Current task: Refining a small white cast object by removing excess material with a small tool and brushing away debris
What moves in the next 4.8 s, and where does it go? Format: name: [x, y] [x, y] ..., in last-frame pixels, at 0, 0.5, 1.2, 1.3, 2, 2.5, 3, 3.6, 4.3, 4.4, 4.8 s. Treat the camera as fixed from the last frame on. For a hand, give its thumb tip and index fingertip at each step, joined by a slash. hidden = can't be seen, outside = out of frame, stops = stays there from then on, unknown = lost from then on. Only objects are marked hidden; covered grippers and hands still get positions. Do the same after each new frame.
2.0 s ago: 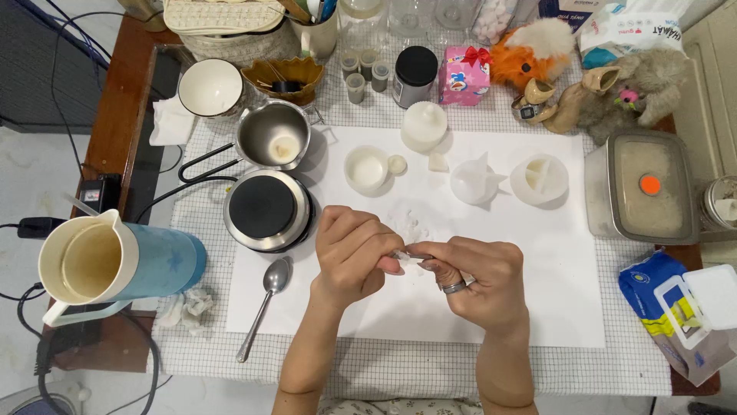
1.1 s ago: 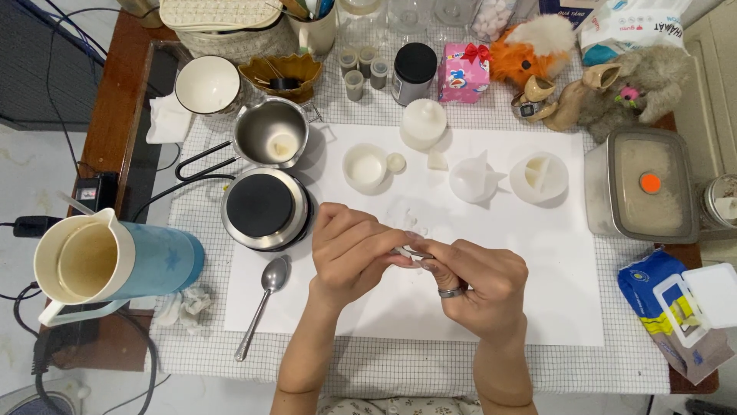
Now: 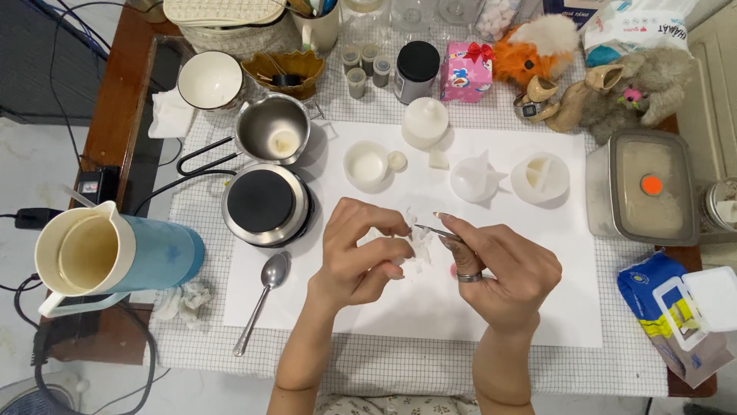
small white cast piece: [409, 239] [408, 226] [390, 272] [392, 278] [391, 268] [390, 261] [398, 264] [401, 241] [406, 262] stops
thin metal carving tool: [441, 233] [430, 218] [415, 281] [414, 286] [420, 271] [432, 251] [422, 267] [429, 248] [429, 262] [429, 258] [442, 246]
left hand: [402, 278]/[407, 258] [414, 252]/[408, 256] [390, 282]/[393, 265] [399, 296]/[391, 271] [407, 273]/[389, 266] [412, 280]/[400, 251] [419, 275]/[402, 246] [408, 239]/[394, 250] [426, 269]/[411, 249] [415, 261]/[411, 250] [426, 272]/[426, 260]
right hand: [449, 230]/[447, 220] [442, 215]/[439, 207] [426, 282]/[411, 266] [425, 286]/[409, 274] [430, 249]/[416, 252] [442, 246]/[432, 235] [429, 261]/[424, 254] [453, 228]/[429, 230] [437, 254]/[429, 251] [435, 251]/[428, 249] [443, 245]/[436, 234]

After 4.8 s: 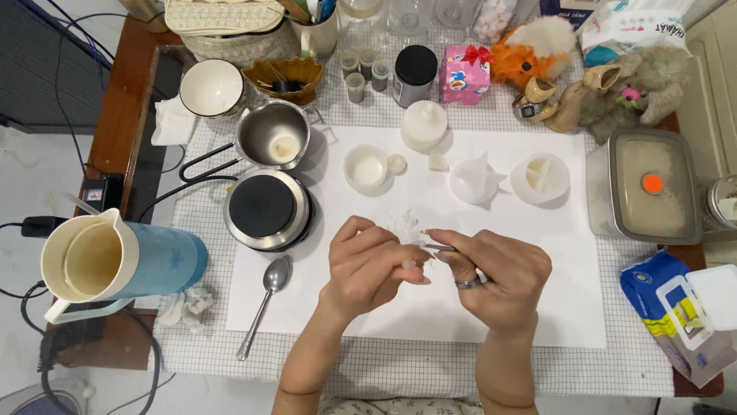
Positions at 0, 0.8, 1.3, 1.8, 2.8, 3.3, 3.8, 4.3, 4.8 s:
small white cast piece: [408, 264] [411, 269] [393, 267] [398, 276] [397, 272] [397, 291] [398, 298] [397, 279] [387, 271]
thin metal carving tool: [441, 248] [434, 268] [428, 276] [427, 274] [430, 271] [426, 288] [427, 291] [425, 274] [444, 273]
left hand: [425, 274]/[425, 262] [422, 278]/[411, 265] [388, 283]/[399, 274] [401, 306]/[408, 272] [409, 287]/[396, 272] [398, 312]/[406, 282] [394, 315]/[403, 287] [387, 287]/[398, 273] [378, 276]/[396, 272]
right hand: [442, 247]/[435, 236] [438, 262]/[431, 255] [433, 271]/[426, 261] [429, 273]/[422, 264] [434, 273]/[427, 256] [430, 287]/[421, 277] [429, 290]/[421, 280] [429, 270]/[422, 258] [452, 278]/[438, 260]

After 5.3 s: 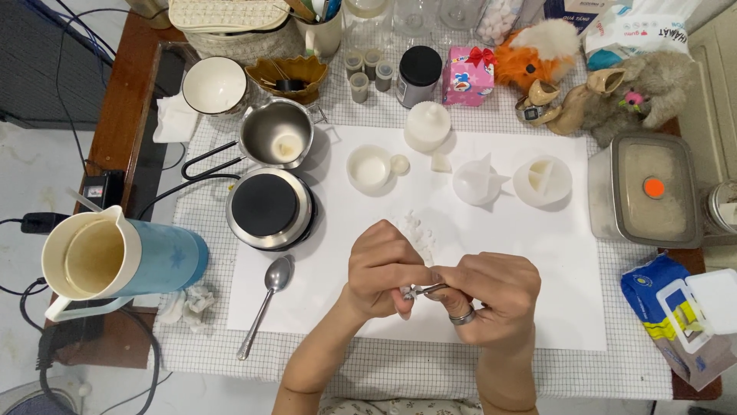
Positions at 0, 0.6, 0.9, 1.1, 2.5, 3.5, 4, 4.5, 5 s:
small white cast piece: [408, 292] [409, 283] [408, 271] [393, 254] [387, 277] [416, 271] [403, 240] [414, 281] [421, 277]
thin metal carving tool: [434, 288] [433, 278] [433, 268] [440, 256] [439, 259] [439, 273] [452, 256] [449, 287] [451, 280]
left hand: [404, 308]/[439, 277] [411, 304]/[430, 261] [405, 285]/[433, 254] [390, 264]/[428, 254] [382, 287]/[412, 264] [423, 268]/[428, 250] [402, 245]/[423, 224] [428, 280]/[433, 262] [436, 269]/[424, 260]
right hand: [433, 287]/[433, 279] [438, 273]/[432, 271] [437, 258]/[437, 261] [441, 258]/[440, 235] [447, 247]/[442, 241] [437, 270]/[446, 261] [466, 261]/[464, 242] [458, 287]/[459, 272] [456, 284]/[464, 270]

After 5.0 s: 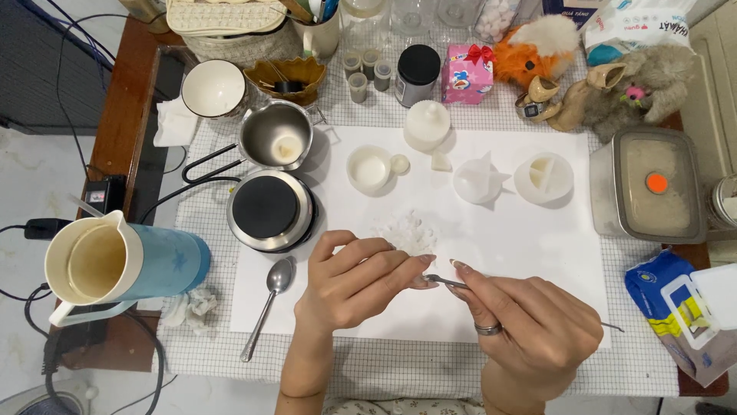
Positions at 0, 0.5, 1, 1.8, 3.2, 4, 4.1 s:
small white cast piece: [419, 280] [424, 277] [417, 287] [433, 272] [422, 248] hidden hidden
thin metal carving tool: [450, 282] [449, 280] [443, 292] [455, 275] [438, 263] [452, 273] [450, 274]
left hand: [434, 271]/[422, 262] [433, 270]/[425, 259] [418, 285]/[417, 289] [438, 277]/[435, 262] [421, 244]/[398, 270] [449, 277]/[425, 270] [430, 272]/[424, 276]
right hand: [455, 286]/[462, 271] [467, 268]/[458, 267] [462, 270]/[453, 279] [483, 257]/[464, 260] [475, 252]/[449, 250] [509, 267]/[462, 261] [483, 251]/[458, 260]

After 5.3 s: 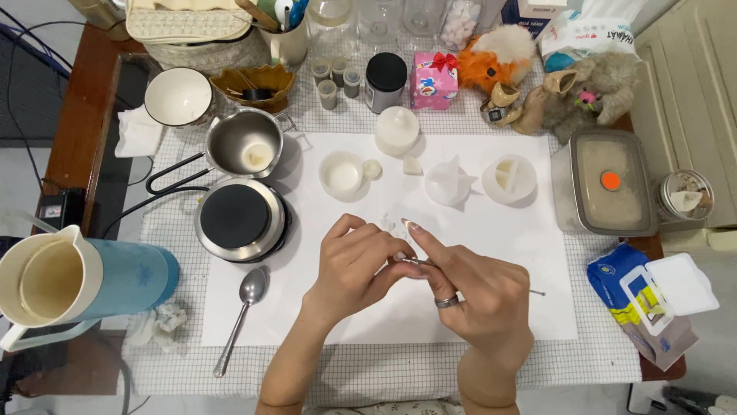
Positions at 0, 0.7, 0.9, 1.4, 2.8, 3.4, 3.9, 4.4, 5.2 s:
small white cast piece: [397, 257] [355, 240] [356, 240] [364, 242] [359, 244] [397, 264] [391, 243] [375, 240] [382, 244]
thin metal carving tool: [419, 262] [399, 258] [398, 259] [408, 260] [406, 260] [420, 270] [415, 263] [409, 250] [403, 258]
left hand: [419, 263]/[404, 256] [362, 243]/[374, 247] [364, 243]/[374, 253] [360, 247]/[375, 253] [351, 244]/[369, 255] [394, 262]/[391, 288] [387, 236]/[397, 245] [370, 237]/[381, 242] [379, 239]/[384, 246]
right hand: [431, 254]/[419, 233] [416, 263]/[407, 256] [414, 267]/[409, 256] [429, 268]/[414, 255] [428, 267]/[411, 253] [406, 269]/[411, 253] [408, 266]/[412, 245] [423, 257]/[415, 233] [424, 262]/[400, 239]

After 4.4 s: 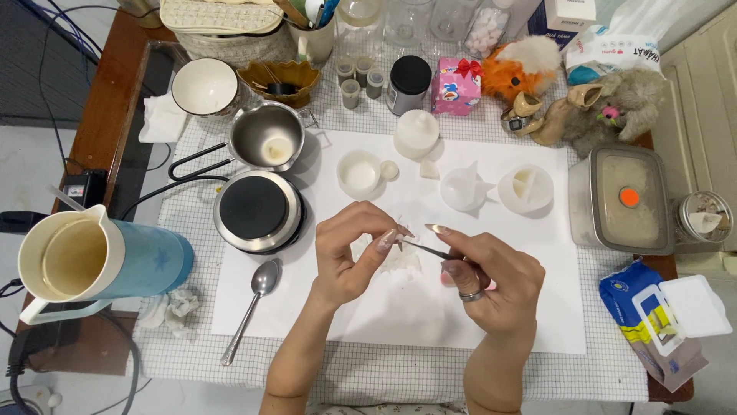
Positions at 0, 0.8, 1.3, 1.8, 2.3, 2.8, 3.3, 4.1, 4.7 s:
small white cast piece: [398, 237] [405, 242] [410, 247] [406, 264] [406, 258] [398, 260] [402, 265] [398, 261] [391, 262]
thin metal carving tool: [431, 250] [422, 258] [425, 260] [420, 272] [418, 267] [411, 271] [412, 273] [408, 265] [403, 274]
left hand: [394, 234]/[403, 240] [403, 237]/[406, 244] [414, 253]/[406, 251] [432, 278]/[406, 267] [406, 267]/[396, 266] [386, 265]/[393, 268] [392, 269]/[393, 268] [393, 273]/[398, 273] [378, 261]/[397, 268]
right hand: [444, 257]/[438, 233] [443, 263]/[421, 238] [438, 265]/[425, 237] [460, 283]/[421, 255] [431, 267]/[413, 247] [427, 265]/[410, 249] [418, 279]/[406, 253] [415, 268]/[401, 252] [410, 277]/[395, 248]

